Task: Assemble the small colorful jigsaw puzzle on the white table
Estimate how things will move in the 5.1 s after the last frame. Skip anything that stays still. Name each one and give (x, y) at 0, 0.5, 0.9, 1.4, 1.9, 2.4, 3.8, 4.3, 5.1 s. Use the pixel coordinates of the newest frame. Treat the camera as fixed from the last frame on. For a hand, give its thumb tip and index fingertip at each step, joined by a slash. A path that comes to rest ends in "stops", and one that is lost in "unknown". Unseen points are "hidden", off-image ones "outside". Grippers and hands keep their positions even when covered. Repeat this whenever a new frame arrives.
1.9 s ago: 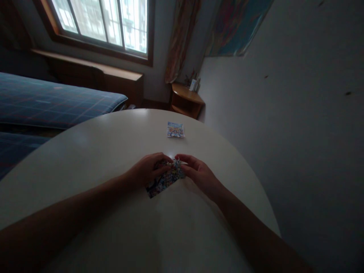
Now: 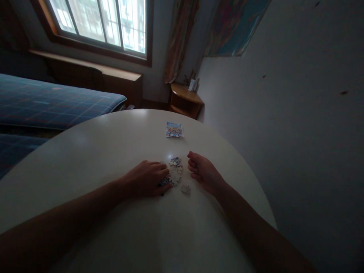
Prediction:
small colorful jigsaw puzzle pieces: (175, 174) (177, 172) (166, 174) (170, 176) (171, 177) (182, 176) stops
left hand: (170, 184)/(163, 182) (171, 173)/(160, 179) (158, 144)/(154, 160) (170, 181)/(168, 177) (170, 186)/(162, 185) (171, 186)/(164, 182) (167, 181)/(160, 182) (165, 163)/(156, 173) (163, 160)/(157, 172)
right hand: (188, 152)/(190, 158) (186, 156)/(185, 148) (166, 183)/(168, 159) (172, 171)/(177, 169) (175, 170)/(182, 173) (188, 148)/(192, 163) (191, 157)/(192, 151) (194, 150)/(190, 151) (193, 150)/(187, 150)

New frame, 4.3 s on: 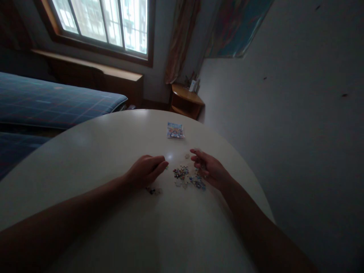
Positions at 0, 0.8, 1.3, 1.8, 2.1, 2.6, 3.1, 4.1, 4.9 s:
small colorful jigsaw puzzle pieces: (184, 176) (185, 175) (185, 176) (186, 177) (186, 177) (186, 177) (185, 177) (179, 175) (171, 173)
left hand: (167, 163)/(158, 173) (165, 160)/(159, 172) (165, 160)/(159, 172) (165, 158)/(159, 172) (163, 155)/(158, 170) (163, 155)/(160, 170) (164, 156)/(162, 170) (134, 186)/(143, 171) (164, 167)/(167, 168)
right hand: (195, 151)/(191, 152) (195, 151)/(189, 151) (192, 157)/(190, 152) (194, 157)/(189, 154) (191, 158)/(188, 153) (191, 156)/(188, 154) (191, 155)/(188, 153) (188, 186)/(183, 170) (171, 177)/(170, 170)

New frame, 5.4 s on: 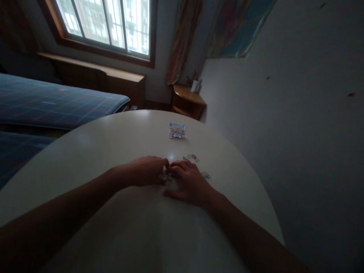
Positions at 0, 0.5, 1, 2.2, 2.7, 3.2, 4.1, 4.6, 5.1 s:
small colorful jigsaw puzzle pieces: (168, 175) (171, 176) (173, 172) (179, 171) (178, 174) (183, 179) (186, 183) (182, 178) (182, 178)
left hand: (164, 182)/(167, 172) (165, 177)/(169, 172) (164, 178)/(166, 175) (171, 181)/(172, 179) (169, 182)/(174, 171) (170, 171)/(175, 170) (175, 175)/(179, 169) (178, 183)/(183, 170) (167, 167)/(174, 167)
right hand: (165, 193)/(167, 172) (171, 183)/(172, 175) (176, 178)/(173, 170) (177, 182)/(177, 179) (182, 189)/(178, 174) (185, 168)/(181, 163) (190, 176)/(187, 166) (187, 186)/(180, 175) (199, 183)/(195, 168)

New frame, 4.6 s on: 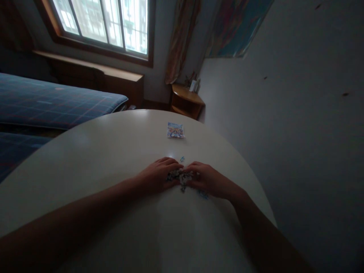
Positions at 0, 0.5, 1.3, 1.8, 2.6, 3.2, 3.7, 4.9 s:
small colorful jigsaw puzzle pieces: (183, 177) (182, 177) (176, 176) (169, 175) (169, 175) (171, 176) (169, 175) (178, 179)
left hand: (178, 182)/(183, 169) (167, 166)/(175, 166) (160, 186)/(173, 160) (159, 171)/(171, 169) (146, 185)/(160, 167) (161, 188)/(169, 166) (167, 172)/(168, 170) (180, 171)/(180, 155)
right hand: (187, 185)/(180, 174) (199, 182)/(195, 167) (179, 195)/(184, 158) (177, 175)/(174, 170) (190, 183)/(185, 181) (169, 198)/(170, 160) (176, 169)/(172, 165) (168, 196)/(176, 154)

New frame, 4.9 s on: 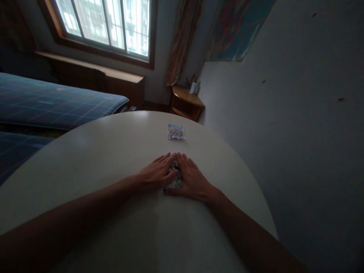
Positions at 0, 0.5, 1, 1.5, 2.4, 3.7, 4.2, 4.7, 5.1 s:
small colorful jigsaw puzzle pieces: (175, 179) (168, 181) (172, 174) (180, 177) (172, 177) (174, 177) (180, 176) (183, 176) (188, 179)
left hand: (177, 172)/(178, 156) (163, 148)/(169, 147) (162, 150)/(168, 150) (172, 167)/(178, 158) (172, 159)/(178, 148) (166, 155)/(171, 153) (173, 165)/(178, 162) (180, 173)/(183, 162) (191, 205)/(192, 166)
right hand: (165, 195)/(174, 155) (159, 197)/(160, 170) (170, 172)/(172, 171) (181, 158)/(180, 162) (162, 195)/(166, 160) (173, 165)/(177, 171) (187, 151)/(181, 155) (195, 149)/(184, 161) (205, 153)/(188, 157)

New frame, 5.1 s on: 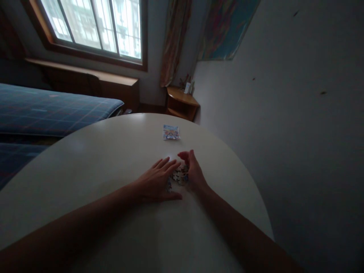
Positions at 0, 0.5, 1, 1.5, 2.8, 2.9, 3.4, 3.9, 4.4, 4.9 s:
small colorful jigsaw puzzle pieces: (179, 176) (180, 180) (173, 173) (171, 175) (162, 170) (162, 172) (162, 172) (168, 173) (150, 169) (122, 155)
left hand: (181, 199)/(182, 164) (188, 188)/(185, 173) (179, 174)/(174, 170) (175, 176)/(172, 171) (168, 150)/(164, 158) (167, 149)/(165, 158) (157, 158)/(163, 162) (176, 178)/(178, 164) (178, 174)/(183, 169) (150, 150)/(152, 146)
right hand: (193, 151)/(178, 155) (206, 145)/(190, 146) (203, 146)/(187, 151) (175, 183)/(176, 164) (157, 193)/(162, 159) (157, 193)/(162, 162) (160, 184)/(164, 158) (177, 155)/(171, 148) (191, 147)/(178, 150) (193, 149)/(179, 155)

